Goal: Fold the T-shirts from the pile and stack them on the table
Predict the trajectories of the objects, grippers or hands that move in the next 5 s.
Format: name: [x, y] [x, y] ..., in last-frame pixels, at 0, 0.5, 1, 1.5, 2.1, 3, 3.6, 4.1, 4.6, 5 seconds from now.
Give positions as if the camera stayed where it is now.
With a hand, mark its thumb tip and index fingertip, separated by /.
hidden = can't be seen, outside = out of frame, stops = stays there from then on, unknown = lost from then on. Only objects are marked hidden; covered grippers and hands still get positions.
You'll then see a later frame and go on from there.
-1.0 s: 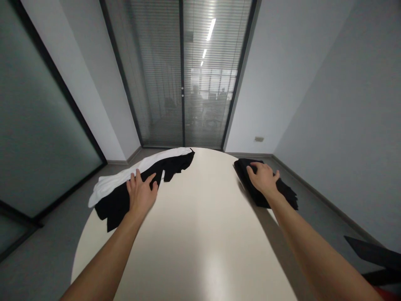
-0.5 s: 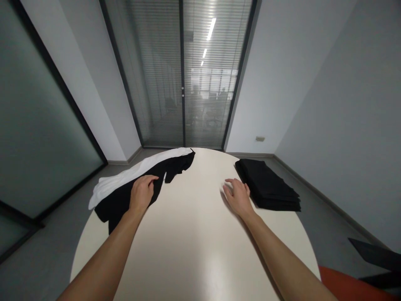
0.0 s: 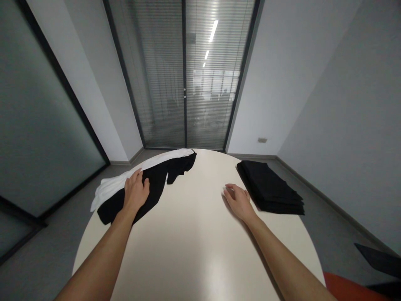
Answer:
white T-shirt: [135, 171] [137, 186] [130, 184] [180, 193] [194, 215] [194, 229] [188, 236] [183, 236] [183, 237] [187, 237]
black T-shirt: [147, 187] [137, 194] [137, 194] [137, 194] [137, 194] [140, 187] stops
left hand: [147, 178]/[145, 170] [166, 186]/[170, 173] [150, 176]/[151, 164] [197, 215]/[209, 214] [190, 199]/[194, 197] [170, 184]/[165, 177] [185, 205]/[191, 208] [179, 192]/[181, 192] [190, 191]/[190, 190] [196, 213]/[201, 215]
right hand: [226, 191]/[226, 187] [225, 192]/[225, 188] [225, 192]/[224, 188] [213, 206]/[210, 188] [218, 216]/[211, 223] [211, 210]/[208, 211] [214, 203]/[211, 192] [216, 204]/[211, 201] [216, 199]/[217, 194] [226, 194]/[224, 188]

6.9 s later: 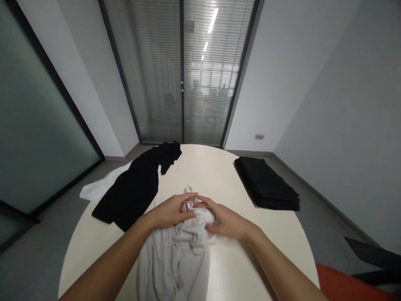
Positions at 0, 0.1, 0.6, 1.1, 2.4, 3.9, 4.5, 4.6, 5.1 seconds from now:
white T-shirt: [177, 247] [177, 247] [180, 236] [184, 232] [188, 197] [192, 193] [193, 191] [193, 191] [192, 194]
left hand: [195, 215]/[198, 195] [192, 211]/[195, 199] [175, 183]/[169, 192] [173, 187]/[168, 174] [162, 181]/[164, 179] [180, 214]/[183, 210] [181, 229]/[183, 216] [179, 223]/[181, 219] [159, 212]/[167, 214]
right hand: [209, 227]/[197, 195] [210, 220]/[196, 200] [221, 203]/[211, 203] [209, 216]/[201, 207] [239, 188]/[234, 184] [218, 197]/[212, 195] [239, 182]/[237, 181] stops

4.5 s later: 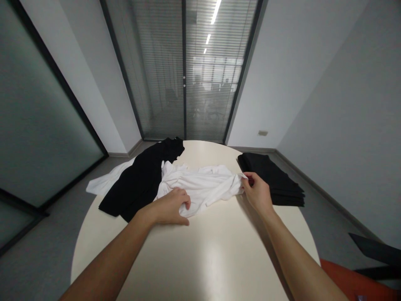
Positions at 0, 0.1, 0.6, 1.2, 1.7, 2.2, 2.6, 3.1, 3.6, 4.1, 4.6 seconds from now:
white T-shirt: [197, 186] [197, 186] [196, 190] [197, 189] [198, 189] [198, 189] [202, 184] [201, 179] [201, 182] [202, 204] [201, 202]
left hand: [186, 223]/[187, 211] [184, 218]/[186, 213] [163, 207]/[172, 209] [177, 194]/[176, 194] [182, 204]/[185, 199] [181, 197]/[182, 195] [165, 170]/[161, 169] [142, 161]/[136, 163] [146, 164]/[146, 162] [171, 206]/[168, 211] [183, 225]/[184, 218]
right hand: [243, 177]/[241, 176] [243, 177]/[241, 176] [245, 178]/[241, 176] [243, 179]/[240, 177] [241, 181]/[239, 179] [240, 180]/[239, 181] [245, 178]/[242, 177] [257, 172]/[254, 172] [259, 171]/[256, 175] [236, 211]/[244, 223] [217, 226]/[216, 221]

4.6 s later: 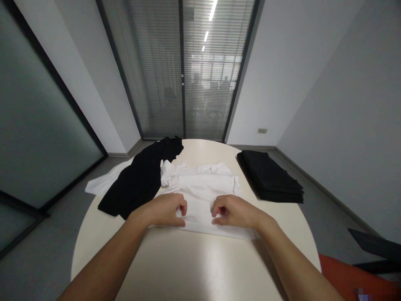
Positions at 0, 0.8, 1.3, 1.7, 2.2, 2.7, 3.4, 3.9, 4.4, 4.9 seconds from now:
white T-shirt: [200, 201] [200, 199] [201, 209] [200, 214] [200, 216] [197, 217] [198, 230] [200, 236] [200, 227] [199, 220]
left hand: [182, 223]/[183, 217] [175, 214]/[178, 211] [172, 250]/[176, 235] [173, 242]/[171, 232] [171, 225]/[165, 220] [158, 199]/[155, 197] [163, 223]/[159, 213] [174, 174]/[164, 170] [175, 176]/[177, 168] [181, 169]/[169, 156]
right hand: [216, 224]/[215, 219] [220, 220]/[219, 218] [228, 261]/[222, 251] [225, 269]/[226, 255] [222, 266]/[224, 239] [225, 262]/[225, 237] outside/[237, 280] [213, 240]/[225, 241] [216, 175]/[222, 170] [218, 170]/[227, 155]

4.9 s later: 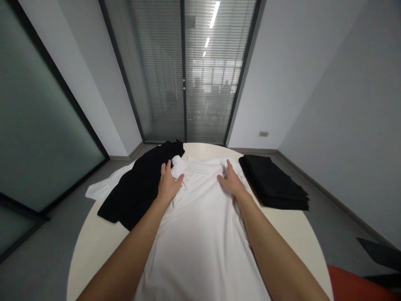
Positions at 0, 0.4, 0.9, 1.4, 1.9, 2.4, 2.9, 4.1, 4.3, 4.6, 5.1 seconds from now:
white T-shirt: [200, 227] [200, 229] [203, 232] [205, 235] [204, 238] [202, 235] [201, 236] [204, 237] [204, 238] [203, 237] [199, 229]
left hand: [182, 174]/[170, 161] [172, 183]/[174, 169] [190, 186]/[188, 178] [196, 195]/[193, 181] [223, 231]/[228, 210] [262, 285]/[269, 264] outside [218, 229]/[221, 206] [226, 240]/[224, 211] [213, 213]/[208, 197] [179, 179]/[175, 173]
right hand: [220, 175]/[229, 160] [218, 178]/[219, 171] [233, 176]/[230, 171] unknown

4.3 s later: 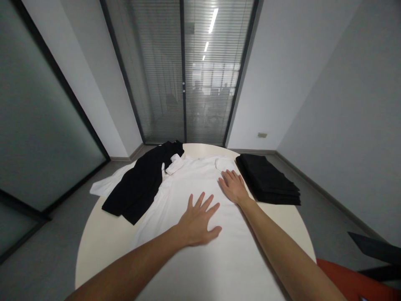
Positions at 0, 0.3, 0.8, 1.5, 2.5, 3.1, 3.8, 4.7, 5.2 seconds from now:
white T-shirt: [202, 230] [201, 230] [198, 223] [192, 222] [196, 222] [202, 219] [201, 215] [197, 203] [197, 204]
left hand: [221, 230]/[220, 205] [210, 206]/[206, 192] [178, 177]/[175, 171] [158, 160]/[155, 153] [180, 171]/[182, 165] [196, 184]/[194, 173] [197, 184]/[195, 173] [191, 181]/[189, 172] [190, 180]/[185, 169]
right hand: [221, 179]/[222, 173] [220, 177]/[222, 175] [210, 177]/[213, 169] [215, 175]/[221, 170] [224, 173]/[227, 165] [246, 156]/[248, 153] [253, 155]/[251, 151] [188, 157]/[190, 158] [188, 157]/[188, 153]

